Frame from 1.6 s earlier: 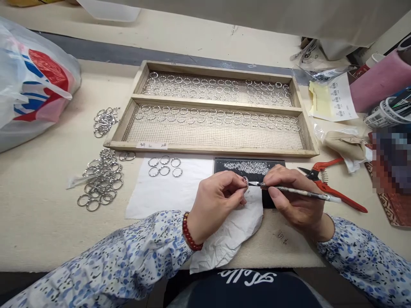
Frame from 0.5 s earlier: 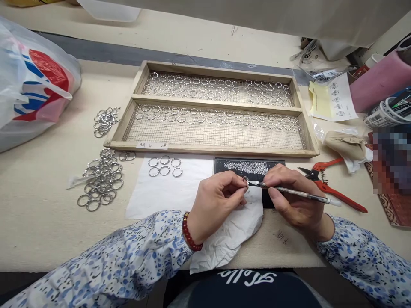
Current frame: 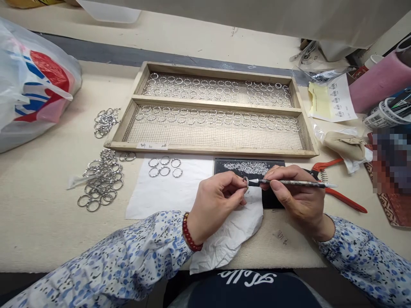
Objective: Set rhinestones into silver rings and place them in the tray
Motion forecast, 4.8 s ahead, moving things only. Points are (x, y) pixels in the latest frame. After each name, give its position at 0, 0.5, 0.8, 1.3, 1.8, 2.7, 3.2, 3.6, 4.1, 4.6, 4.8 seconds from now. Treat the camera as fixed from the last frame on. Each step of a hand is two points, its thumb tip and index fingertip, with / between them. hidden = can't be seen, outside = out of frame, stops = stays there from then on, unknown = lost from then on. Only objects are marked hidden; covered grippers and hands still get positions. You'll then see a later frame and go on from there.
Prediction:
patterned rhinestone picker pencil: (293, 182) (292, 180) (292, 181) (290, 181) (291, 182) (293, 185) (299, 174) (300, 174) (299, 174) (302, 191) (299, 191)
right hand: (271, 183)/(269, 182) (269, 180)/(267, 180) (269, 181)/(267, 181) (269, 182)/(267, 182) (268, 184)/(266, 182) (271, 185)/(268, 181) (277, 172)/(275, 175) (277, 172)/(275, 176) (277, 171)/(274, 175) (276, 188)/(275, 189) (273, 190)/(271, 190)

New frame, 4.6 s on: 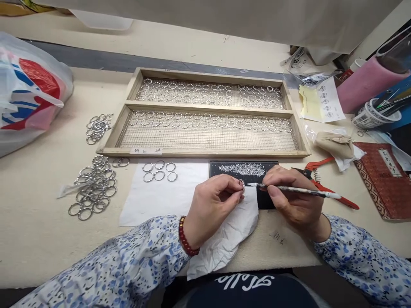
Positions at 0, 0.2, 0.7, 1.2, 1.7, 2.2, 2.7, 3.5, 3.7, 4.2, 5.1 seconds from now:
patterned rhinestone picker pencil: (294, 190) (291, 191) (289, 191) (295, 182) (292, 175) (296, 177) (284, 181) (278, 201) (278, 202) (281, 188) (279, 187)
right hand: (269, 188)/(268, 189) (267, 190)/(264, 190) (266, 191)/(263, 190) (271, 181)/(270, 181) (272, 174)/(271, 177) (273, 174)/(272, 177) (266, 181)/(263, 181) (267, 190)/(259, 196) (270, 191)/(263, 199) (267, 187)/(255, 177) (265, 185)/(253, 180)

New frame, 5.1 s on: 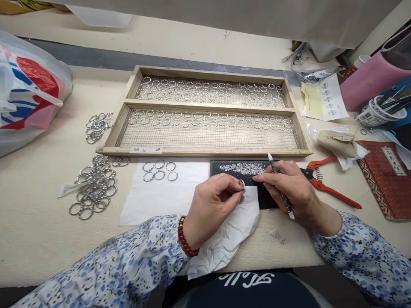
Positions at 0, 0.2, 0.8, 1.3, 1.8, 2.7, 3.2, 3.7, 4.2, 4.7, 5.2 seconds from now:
patterned rhinestone picker pencil: (281, 187) (277, 187) (281, 187) (295, 187) (286, 180) (297, 187) (290, 194) (289, 195) (289, 195) (287, 180) (285, 181)
right hand: (266, 184)/(254, 179) (265, 185)/(252, 179) (268, 183)/(258, 178) (284, 188)/(264, 170) (269, 179)/(265, 178) (271, 185)/(268, 183) (267, 195)/(262, 191) (266, 194)/(261, 191) (268, 194)/(262, 191) (267, 179)/(265, 181) (265, 180)/(263, 181)

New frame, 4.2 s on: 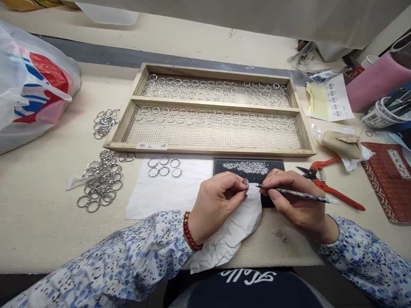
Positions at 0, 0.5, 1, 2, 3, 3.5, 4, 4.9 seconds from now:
patterned rhinestone picker pencil: (293, 193) (291, 179) (289, 180) (295, 191) (295, 189) (294, 175) (292, 176) (291, 181)
right hand: (271, 192)/(266, 189) (270, 178)/(269, 179) (269, 178)/(267, 180) (270, 190)/(266, 188) (272, 189)/(268, 189) (273, 174)/(271, 175) (274, 175)/(272, 176) (270, 183)/(268, 185)

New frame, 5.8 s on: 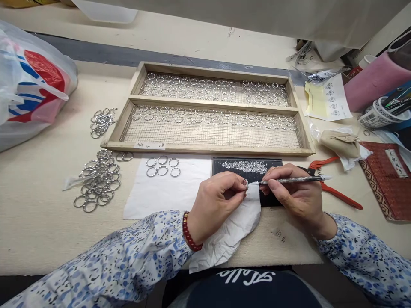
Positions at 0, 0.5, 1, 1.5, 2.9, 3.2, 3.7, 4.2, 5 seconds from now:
patterned rhinestone picker pencil: (290, 181) (289, 180) (290, 180) (289, 180) (295, 173) (295, 172) (296, 186) stops
right hand: (268, 181)/(266, 182) (270, 180)/(268, 183) (269, 180)/(267, 183) (268, 181)/(267, 183) (276, 171)/(275, 174) (275, 172)/(274, 175) (273, 186)/(272, 185) (270, 189)/(268, 186) (268, 189)/(266, 187)

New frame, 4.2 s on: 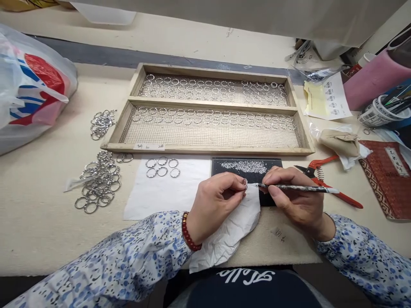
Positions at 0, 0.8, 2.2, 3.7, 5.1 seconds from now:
patterned rhinestone picker pencil: (293, 187) (292, 187) (295, 173) (294, 188) (299, 179)
right hand: (270, 189)/(267, 186) (267, 189)/(265, 187) (274, 172)/(273, 175) (269, 189)/(266, 187) (276, 177)/(274, 179)

